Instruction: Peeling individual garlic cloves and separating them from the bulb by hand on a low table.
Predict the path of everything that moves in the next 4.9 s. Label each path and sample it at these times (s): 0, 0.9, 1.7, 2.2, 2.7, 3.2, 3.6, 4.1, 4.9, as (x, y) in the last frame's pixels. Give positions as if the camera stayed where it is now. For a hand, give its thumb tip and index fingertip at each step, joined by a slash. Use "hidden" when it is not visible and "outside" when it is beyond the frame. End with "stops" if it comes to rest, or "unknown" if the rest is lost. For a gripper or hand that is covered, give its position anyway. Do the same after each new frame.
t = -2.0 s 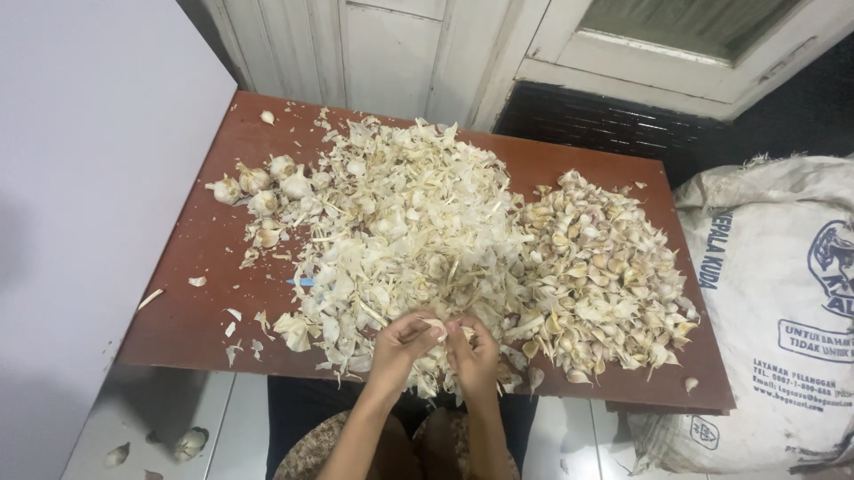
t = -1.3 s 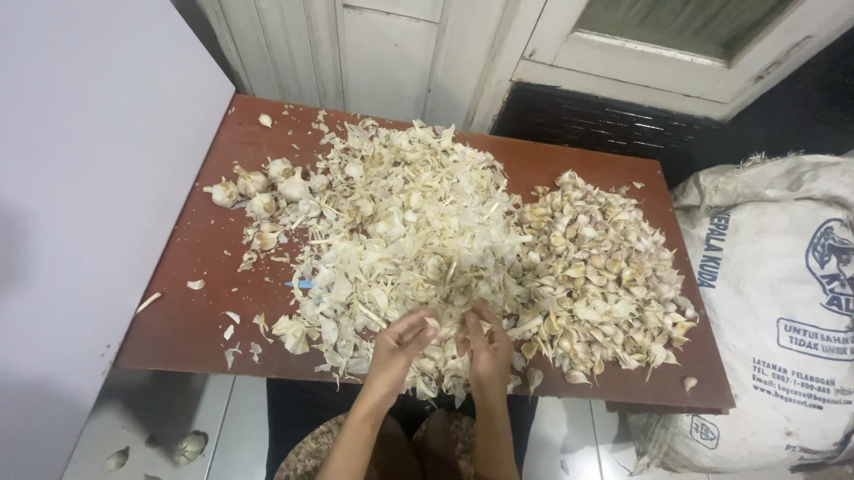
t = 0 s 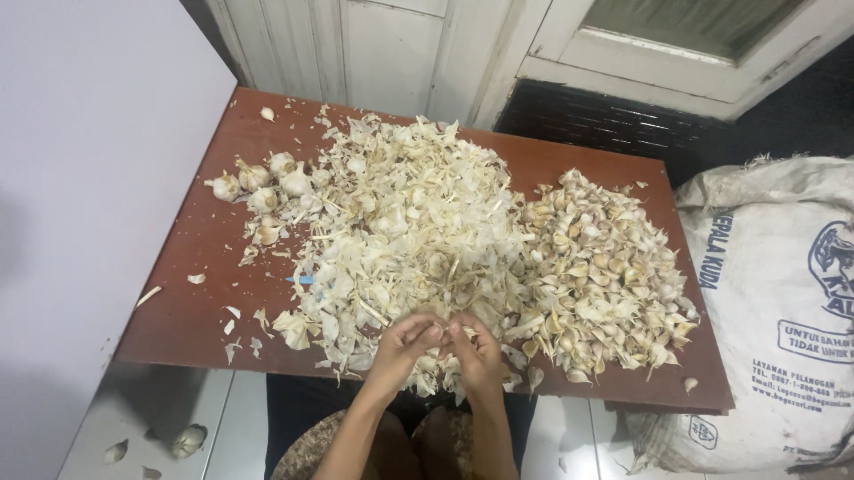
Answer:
pale garlic clove: (442, 328) hidden (436, 329) (427, 327) (436, 324) (439, 325) (439, 329) (423, 326) (434, 325)
pale garlic clove: hidden (466, 356) (461, 356) (489, 343) (470, 342) (463, 335) (463, 340) (484, 333) (475, 338)
left hand: (441, 333)/(447, 326) (427, 323)/(430, 300) (431, 325)/(438, 312) (423, 320)/(437, 307) (431, 335)/(433, 303) (431, 331)/(442, 308) (431, 331)/(447, 320) (419, 324)/(430, 306) (436, 334)/(438, 314)
right hand: (452, 328)/(447, 318) (459, 330)/(455, 321) (456, 330)/(450, 322) (497, 316)/(491, 310) (442, 332)/(437, 311) (442, 336)/(444, 318) (442, 342)/(444, 338) (465, 324)/(465, 321) (454, 326)/(451, 319)

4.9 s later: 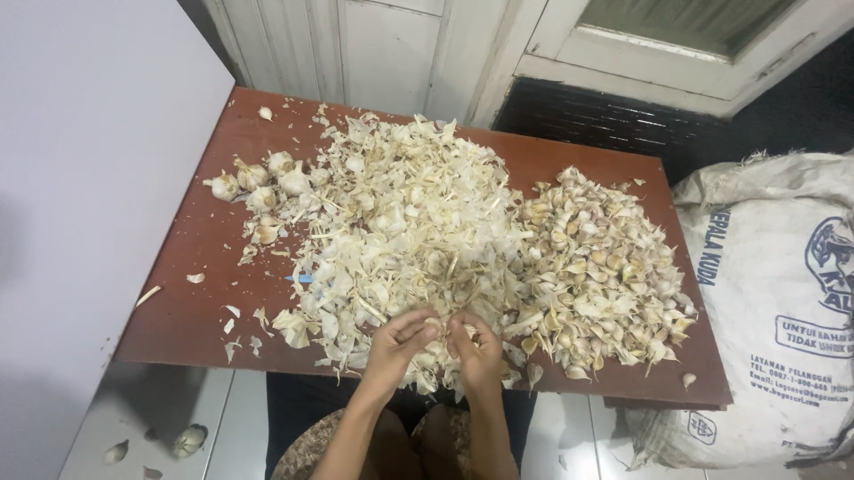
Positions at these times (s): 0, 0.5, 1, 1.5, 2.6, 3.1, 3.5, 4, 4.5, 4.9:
pale garlic clove: (434, 324) (462, 326) (451, 329) (461, 327) (430, 349) (426, 343) (409, 337) (428, 345) stops
pale garlic clove: (474, 337) (468, 345) (456, 347) (469, 344) (459, 350) (431, 323) (433, 322) (439, 324) (439, 321) (431, 325)
left hand: (435, 333)/(437, 313) (430, 327)/(437, 313) (443, 332)/(447, 323) (419, 323)/(422, 308) (434, 326)/(448, 328) (428, 324)/(424, 321) (435, 327)/(432, 313) (430, 325)/(432, 318) (427, 322)/(436, 307) (432, 330)/(436, 312)
right hand: (454, 325)/(450, 318) (476, 313)/(456, 295) (465, 317)/(448, 299) (485, 311)/(457, 293) (488, 318)/(450, 300) (442, 329)/(444, 307) (443, 325)/(444, 319) (451, 323)/(446, 318) (456, 325)/(448, 321) (460, 321)/(452, 314)

